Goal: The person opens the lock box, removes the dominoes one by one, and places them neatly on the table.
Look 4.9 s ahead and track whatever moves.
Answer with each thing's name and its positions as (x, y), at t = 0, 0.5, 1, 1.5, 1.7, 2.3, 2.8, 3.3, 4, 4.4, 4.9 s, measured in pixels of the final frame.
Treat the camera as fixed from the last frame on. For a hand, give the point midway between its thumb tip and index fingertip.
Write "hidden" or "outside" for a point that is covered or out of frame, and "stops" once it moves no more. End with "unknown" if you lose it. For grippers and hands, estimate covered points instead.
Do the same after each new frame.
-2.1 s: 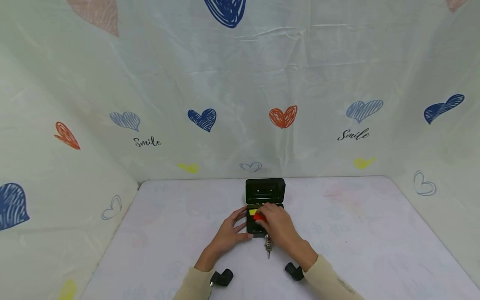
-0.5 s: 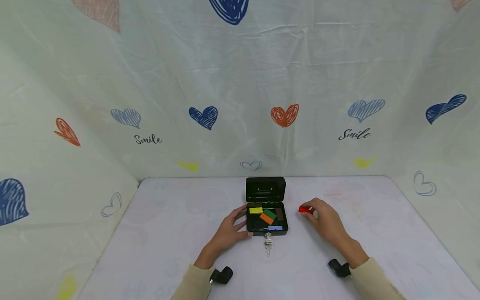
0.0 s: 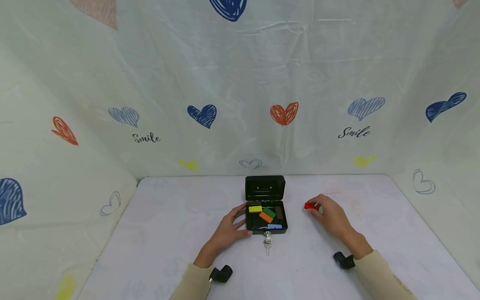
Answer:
red domino: (311, 206) (314, 203) (318, 197) (320, 194) stops
right hand: (309, 210) (311, 207) (315, 201) (317, 198) (317, 198) (317, 197) (318, 197) (318, 197) (315, 197) (298, 203) (278, 212)

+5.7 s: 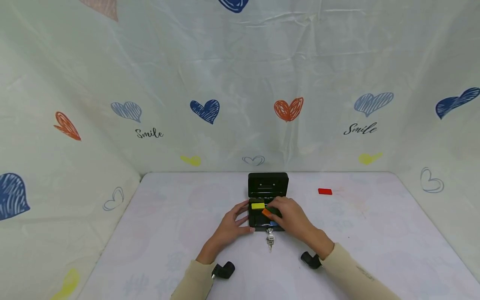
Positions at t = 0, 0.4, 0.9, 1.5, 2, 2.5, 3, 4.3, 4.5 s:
orange domino: (268, 213) (267, 213) (267, 213) (267, 214) (266, 215) (267, 209) (284, 205) (328, 203) (329, 203)
right hand: (266, 215) (263, 216) (263, 216) (261, 216) (260, 216) (262, 212) (279, 209) (324, 208) (325, 207)

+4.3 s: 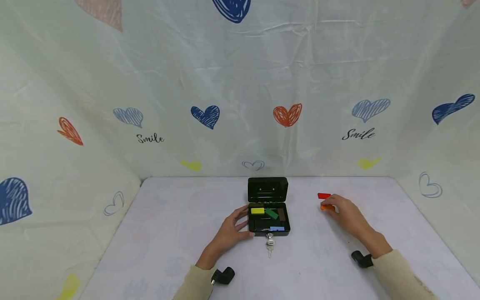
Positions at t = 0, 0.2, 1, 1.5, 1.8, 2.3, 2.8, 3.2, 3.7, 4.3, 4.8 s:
right hand: (324, 212) (325, 212) (325, 210) (322, 209) (323, 208) (322, 206) (322, 207) (323, 207) (310, 209) (279, 215) (263, 215)

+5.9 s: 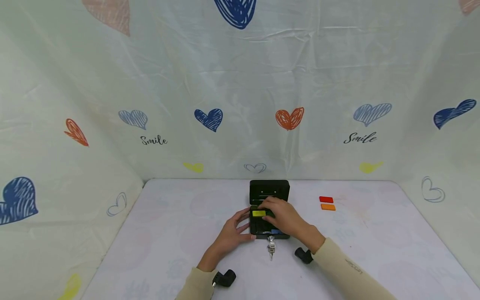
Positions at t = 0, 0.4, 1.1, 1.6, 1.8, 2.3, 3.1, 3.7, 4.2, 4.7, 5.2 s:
yellow domino: (259, 213) (259, 213) (259, 213) (258, 214) (258, 214) (260, 218) (262, 216) (273, 214) (293, 216) (317, 217) (328, 217)
right hand: (259, 216) (258, 215) (259, 214) (257, 219) (256, 220) (255, 222) (257, 220) (271, 220) (292, 223) (318, 222) (329, 222)

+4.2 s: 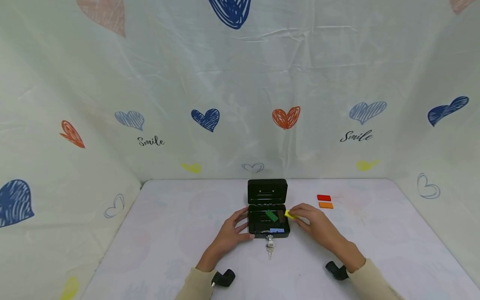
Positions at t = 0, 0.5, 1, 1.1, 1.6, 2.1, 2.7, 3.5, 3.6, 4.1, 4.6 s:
yellow domino: (291, 215) (314, 215) (325, 215) (325, 215) (326, 214) stops
right hand: (290, 222) (316, 221) (326, 220) (327, 220) (326, 220) (328, 217) (311, 218) (274, 219) (272, 219) (268, 220) (267, 222)

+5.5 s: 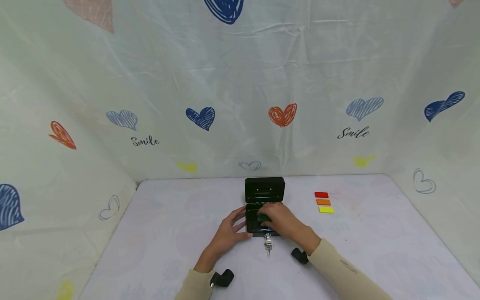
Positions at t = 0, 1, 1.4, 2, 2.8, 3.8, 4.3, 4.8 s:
green domino: (263, 218) (267, 215) (277, 216) (295, 217) (315, 221) (334, 222) (331, 219) (328, 217)
right hand: (257, 223) (261, 221) (271, 220) (289, 221) (310, 226) (328, 227) (326, 224) (323, 223)

